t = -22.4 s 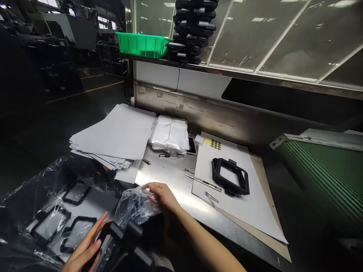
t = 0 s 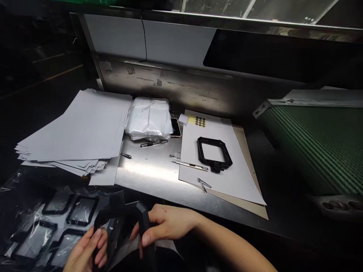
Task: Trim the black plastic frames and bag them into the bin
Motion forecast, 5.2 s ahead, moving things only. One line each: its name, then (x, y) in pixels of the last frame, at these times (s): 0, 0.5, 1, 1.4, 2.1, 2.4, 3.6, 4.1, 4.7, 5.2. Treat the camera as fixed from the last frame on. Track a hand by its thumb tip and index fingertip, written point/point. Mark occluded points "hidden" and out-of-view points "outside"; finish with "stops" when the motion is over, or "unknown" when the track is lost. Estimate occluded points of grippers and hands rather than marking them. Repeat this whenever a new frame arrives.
black plastic frame: (120, 236) (102, 229) (86, 223) (113, 254) outside outside outside outside outside outside
clear plastic bag: hidden (154, 119) (154, 133) (136, 193) (95, 251) (81, 269) (86, 266) outside outside (84, 266)
right hand: (141, 228)/(141, 226) (151, 126)/(151, 125) (143, 148)/(144, 155) (120, 227)/(124, 234) (113, 202)/(119, 206) (86, 222)/(96, 223) outside (124, 250)/(120, 255) (124, 259)/(121, 261) outside

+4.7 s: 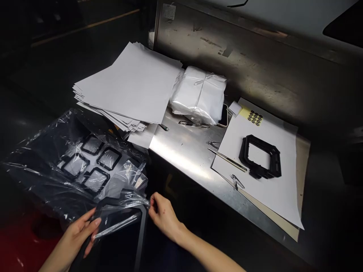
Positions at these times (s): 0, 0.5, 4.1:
black plastic frame: (115, 236) (116, 234) (165, 169)
black plastic frame: (260, 156) (260, 156) (198, 162)
clear plastic bag: (122, 212) (133, 201) (166, 168)
left hand: (101, 214)/(95, 207) (106, 215)/(100, 208) (214, 204)/(218, 199)
right hand: (155, 209)/(153, 209) (152, 218)/(153, 220) (265, 200)/(249, 188)

